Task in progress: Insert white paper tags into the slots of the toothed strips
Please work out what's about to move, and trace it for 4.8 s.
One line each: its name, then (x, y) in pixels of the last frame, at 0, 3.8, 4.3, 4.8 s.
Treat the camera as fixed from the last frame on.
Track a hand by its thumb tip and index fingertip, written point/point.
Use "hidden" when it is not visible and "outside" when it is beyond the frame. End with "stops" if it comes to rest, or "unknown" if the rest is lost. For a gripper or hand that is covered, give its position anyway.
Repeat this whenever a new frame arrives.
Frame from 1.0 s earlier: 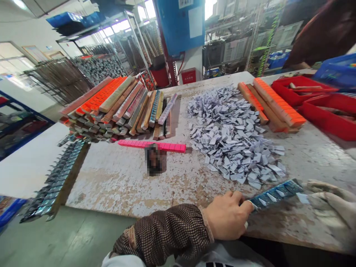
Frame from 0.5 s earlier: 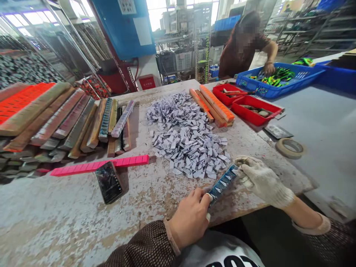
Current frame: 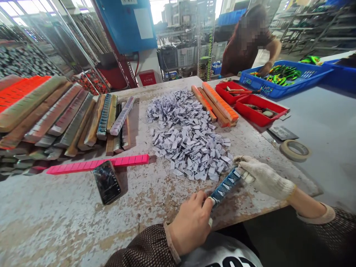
shiny blue toothed strip: (226, 187) outside stops
pale gray slotted strip: (122, 116) (114, 121) (121, 115) (243, 186)
left hand: (207, 221)/(212, 208) (119, 136)/(114, 133) (122, 124)/(122, 126) (197, 230)/(202, 230)

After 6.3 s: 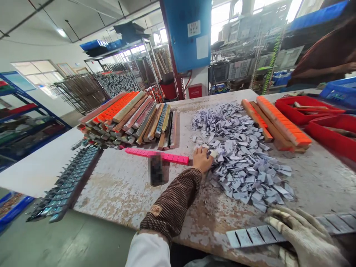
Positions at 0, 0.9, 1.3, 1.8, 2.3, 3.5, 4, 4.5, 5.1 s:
pale gray slotted strip: (306, 228) (297, 214) (301, 225) (298, 208) (316, 221) hidden (281, 237) (297, 226) (297, 225)
white paper tag: hidden hidden (228, 184) (220, 187) (210, 189) hidden hidden hidden hidden
left hand: (213, 155)/(209, 149) (236, 196)/(232, 181) (228, 193)/(231, 185) (222, 192)/(226, 188) (215, 192)/(215, 189) outside outside outside/(232, 243) (238, 259)/(233, 244)
right hand: (274, 235)/(266, 221) (284, 212)/(276, 204) (283, 226)/(276, 217) (274, 210)/(268, 200) (278, 238)/(266, 222) unknown

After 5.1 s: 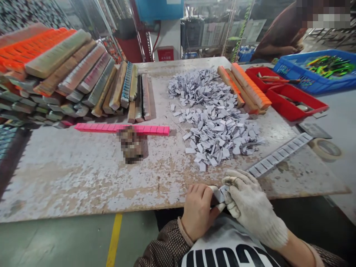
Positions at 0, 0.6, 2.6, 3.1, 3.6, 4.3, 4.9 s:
pale gray slotted strip: (264, 166) (256, 166) (262, 168) (263, 164) (264, 161) stops
white paper tag: hidden hidden hidden hidden hidden (190, 155) (216, 191)
left hand: (219, 204)/(215, 195) (217, 201)/(210, 190) (251, 227)/(224, 224) (136, 159)/(132, 152) (169, 148)/(170, 142) (188, 161)/(190, 161) (211, 195)/(214, 195)
right hand: (229, 192)/(224, 192) (222, 194)/(218, 196) (234, 200)/(228, 188) unknown

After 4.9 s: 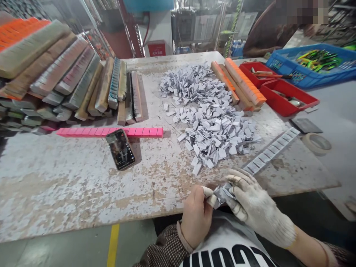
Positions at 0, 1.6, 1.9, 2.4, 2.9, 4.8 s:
left hand: (209, 199)/(212, 200) (279, 264)/(240, 257) (256, 231)/(229, 236) (194, 172)/(193, 169) (197, 177)/(199, 176) (245, 206)/(225, 214)
right hand: (229, 194)/(228, 193) (257, 201)/(243, 197) (246, 204)/(234, 186) (240, 187)/(238, 187) (237, 182)/(234, 185) (246, 203)/(241, 199)

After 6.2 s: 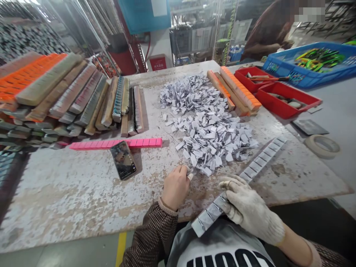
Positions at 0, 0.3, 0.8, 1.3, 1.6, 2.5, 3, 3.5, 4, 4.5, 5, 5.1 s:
pale gray slotted strip: (244, 180) (245, 181) (245, 180) (247, 179) (246, 180) (246, 181) (246, 181) (246, 180) (243, 179) (243, 180) (231, 193) (231, 190)
white paper tag: (189, 172) (194, 169) (222, 200) hidden hidden hidden hidden hidden hidden hidden hidden hidden
white paper tag: hidden hidden hidden hidden hidden (207, 179) (229, 197) hidden hidden hidden hidden hidden
white paper tag: hidden hidden hidden hidden hidden hidden hidden hidden hidden (194, 172) (220, 187) (223, 191)
left hand: (188, 176)/(189, 175) (190, 173)/(191, 176) (226, 206)/(206, 215) (231, 210)/(215, 224) (237, 218)/(222, 216) (202, 183)/(202, 183) (226, 200)/(220, 199) (257, 236)/(228, 238) (238, 217)/(221, 218) (193, 176)/(193, 176) (211, 193)/(213, 194) (217, 198)/(221, 201)
right hand: (223, 202)/(228, 204) (223, 185)/(224, 179) (229, 199)/(230, 207) (247, 206)/(236, 193) (241, 206)/(237, 206) (231, 192)/(234, 191) (239, 190)/(234, 195) (250, 213)/(249, 214) (244, 203)/(237, 195) (240, 185)/(236, 188) (229, 195)/(229, 193) (232, 188)/(229, 192)

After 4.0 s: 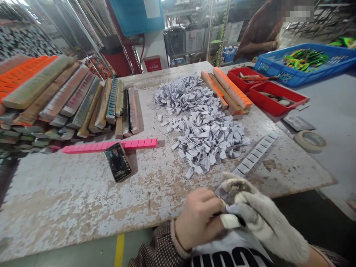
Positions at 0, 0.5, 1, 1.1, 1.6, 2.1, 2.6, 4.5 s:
pale gray slotted strip: (235, 176) (236, 177) (224, 190) (224, 187) (222, 190) (223, 190) (221, 193) (224, 189)
white paper tag: hidden (190, 172) (213, 185) (216, 188) (221, 203) hidden hidden hidden
left hand: (230, 212)/(214, 215) (188, 175)/(188, 175) (206, 190)/(207, 192) (211, 195)/(214, 198) (227, 210)/(203, 216) (225, 205)/(208, 220) (201, 172)/(196, 163) (232, 208)/(208, 216)
right hand: (236, 198)/(229, 191) (233, 182)/(230, 184) (222, 191)/(223, 190) (224, 184)/(222, 189) (229, 189)/(220, 189) (236, 192)/(228, 177) (230, 187)/(229, 188) (242, 197)/(228, 180)

